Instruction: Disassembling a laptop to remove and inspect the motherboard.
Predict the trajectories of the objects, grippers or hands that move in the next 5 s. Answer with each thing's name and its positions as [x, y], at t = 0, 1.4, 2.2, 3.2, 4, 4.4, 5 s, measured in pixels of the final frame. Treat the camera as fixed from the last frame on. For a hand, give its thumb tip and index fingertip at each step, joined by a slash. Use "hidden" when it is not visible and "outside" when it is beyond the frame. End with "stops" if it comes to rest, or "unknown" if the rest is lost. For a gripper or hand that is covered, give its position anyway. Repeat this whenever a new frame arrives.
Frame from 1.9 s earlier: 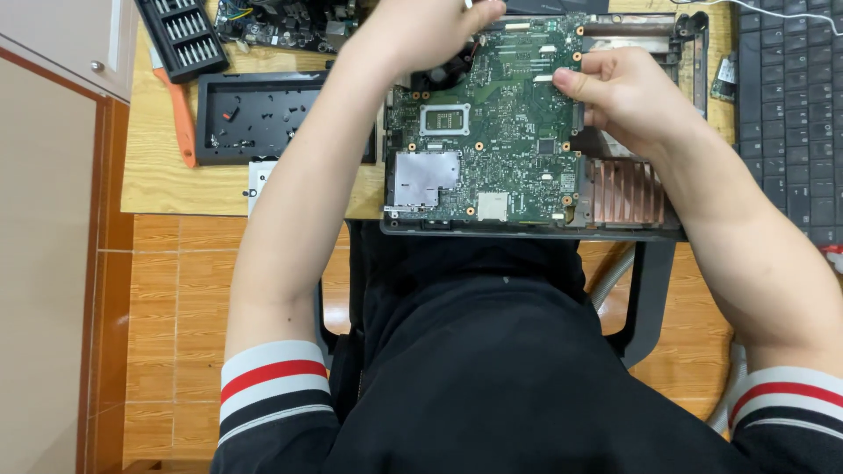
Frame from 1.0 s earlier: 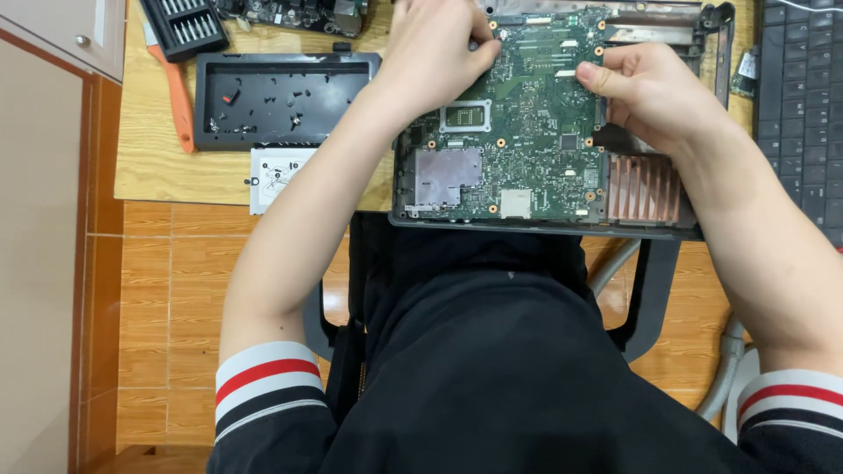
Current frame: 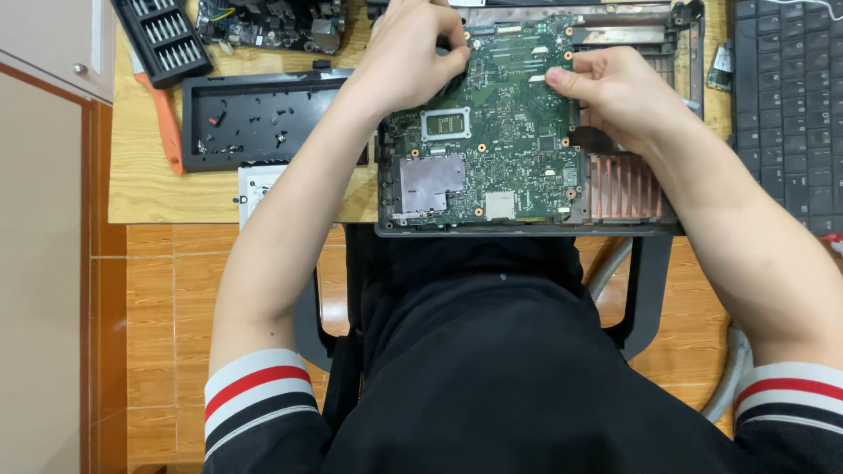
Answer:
green laptop motherboard: [495, 130] [503, 132] [524, 113] [496, 118] [485, 138] stops
silver precision screwdriver: hidden hidden hidden [643, 84] [586, 247] [576, 286] [590, 281]
left hand: [463, 55]/[454, 51] [435, 34]/[430, 7] [442, 110]/[434, 48] [417, 114]/[413, 74] [532, 255]/[535, 228] [531, 303]/[534, 284] [518, 310]/[516, 306]
right hand: [550, 74]/[535, 79] [564, 74]/[548, 84] [633, 45]/[614, 54] outside/[699, 5] [592, 254]/[580, 237] [574, 299]/[564, 285] [541, 311]/[547, 284]

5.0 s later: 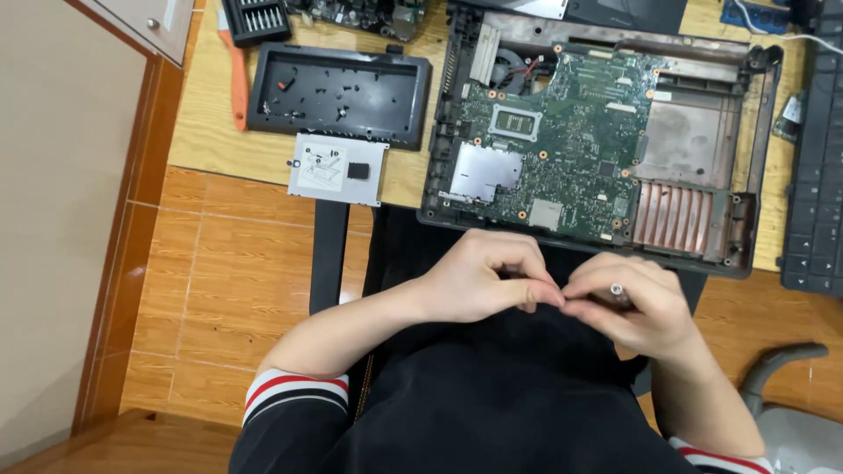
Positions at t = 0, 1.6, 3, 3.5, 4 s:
silver precision screwdriver: [614, 292] [712, 262] [643, 186] [679, 184] [615, 266]
black screwdriver bit case: [256, 13] outside [587, 203] [570, 209] [581, 231]
left hand: [552, 300]/[550, 297] outside [575, 209]/[577, 158] [583, 217]/[576, 173] [559, 250]/[557, 147]
right hand: [567, 309]/[578, 283] [651, 255]/[658, 252] [596, 198]/[596, 172] [616, 191]/[612, 167] [588, 243]/[584, 216]

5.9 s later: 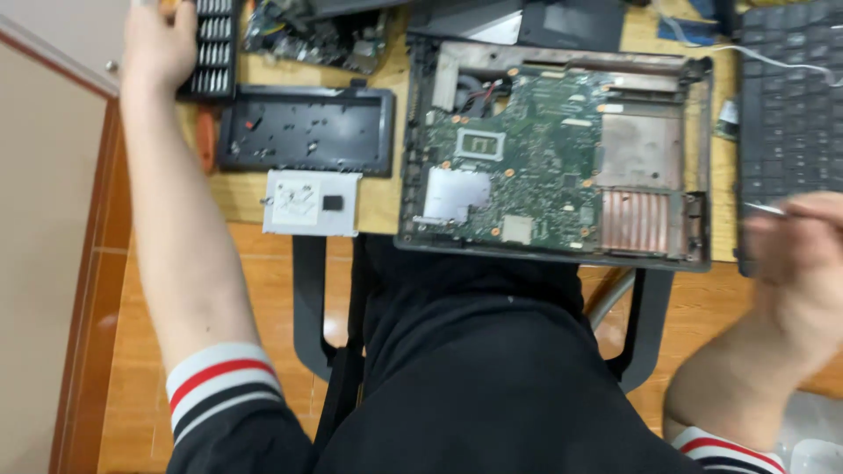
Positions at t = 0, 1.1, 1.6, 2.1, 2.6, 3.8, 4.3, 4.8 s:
silver precision screwdriver: [797, 215] [628, 214] [606, 265] [616, 271] [611, 275] [662, 211] [690, 117] [684, 116]
black screwdriver bit case: [208, 37] [246, 41] stops
left hand: outside/[180, 4] [578, 227]/[591, 209] [575, 272]/[586, 250] [577, 282]/[588, 258] [574, 283]/[587, 263] [581, 231]/[589, 207] [571, 234]/[572, 196] [570, 231]/[571, 191]
right hand: [810, 225]/[802, 210] [622, 223]/[609, 207] [598, 274]/[585, 250] [600, 275]/[589, 255] [593, 279]/[581, 258] [645, 225]/[639, 197] [676, 120]/[666, 122] [670, 118]/[657, 122]

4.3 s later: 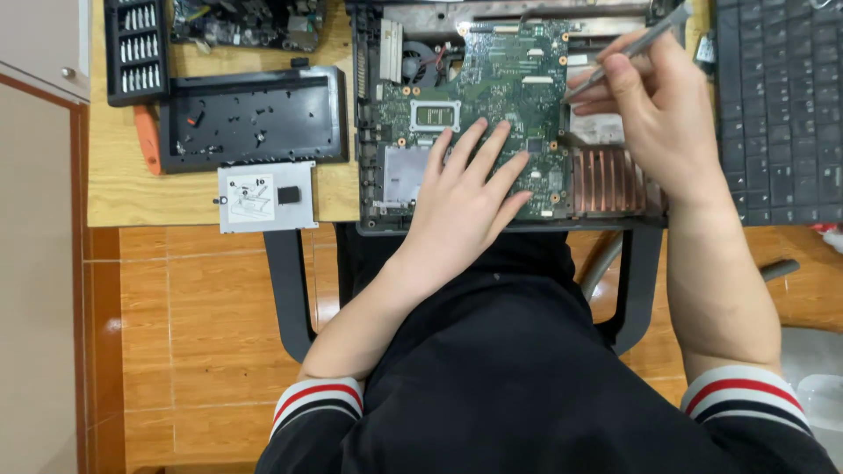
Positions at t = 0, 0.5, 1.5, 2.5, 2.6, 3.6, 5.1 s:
silver precision screwdriver: [630, 51] [622, 52] [592, 58] [577, 40] [568, 55] [571, 67] [579, 64]
right hand: [615, 57]/[607, 61] [607, 56]/[597, 63] [577, 75]/[578, 67] [558, 80]/[563, 75] [568, 79]/[564, 68] [571, 70]/[579, 60] [564, 83]/[582, 49]

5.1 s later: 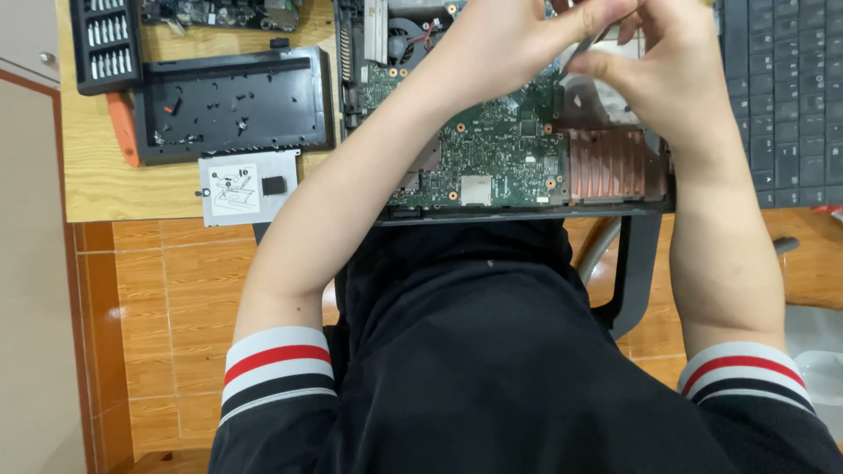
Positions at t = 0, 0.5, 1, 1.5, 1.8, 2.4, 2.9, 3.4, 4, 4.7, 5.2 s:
silver precision screwdriver: [586, 39] [564, 17] [576, 44] [570, 48] [570, 49] [593, 30] [599, 20] [591, 30] [598, 24] [603, 17] [611, 14]
left hand: [613, 10]/[614, 9] [614, 12]/[611, 12] [602, 5]/[595, 17] [600, 8]/[591, 20] [603, 8]/[600, 19] outside outside outside [619, 3]/outside [606, 20]/outside [548, 91]/[557, 68]
right hand: [570, 62]/[590, 22] [574, 56]/[586, 20] [581, 49]/[593, 23] [584, 56]/[588, 33] [575, 51]/[586, 29] [574, 58]/[591, 1] [576, 47]/[594, 4] [575, 59]/[586, 8] [569, 62]/outside [586, 46]/[591, 6] [598, 39]/outside

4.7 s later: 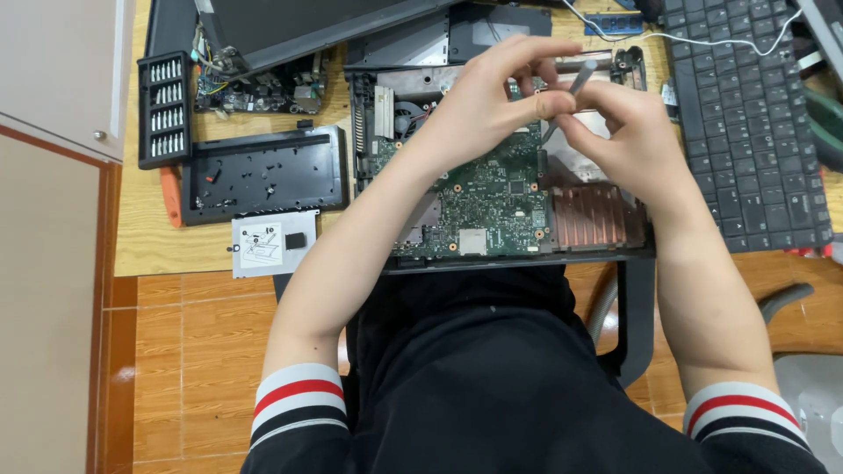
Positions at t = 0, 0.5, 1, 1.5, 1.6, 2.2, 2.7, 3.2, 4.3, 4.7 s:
silver precision screwdriver: [568, 100] [574, 97] [592, 80] [603, 73] [611, 71] [615, 75] [631, 86] [580, 128] [573, 135] [567, 137]
left hand: [568, 103]/[576, 53] [532, 155]/[537, 138] [533, 142]/[529, 137] [535, 131]/[535, 119] [525, 126]/[519, 113] [281, 161]/[279, 154] [443, 181]/[439, 168] [501, 217]/[519, 188] [500, 218]/[520, 184] [499, 216]/[520, 181]
right hand: [559, 121]/[559, 91] [567, 116]/[573, 74] [578, 96]/[599, 56] [589, 88]/[613, 50] [593, 86]/[618, 46] [608, 83]/[629, 39] [609, 101]/[645, 75] [569, 142]/[593, 118] [562, 147]/[588, 121] [555, 149]/[567, 136]

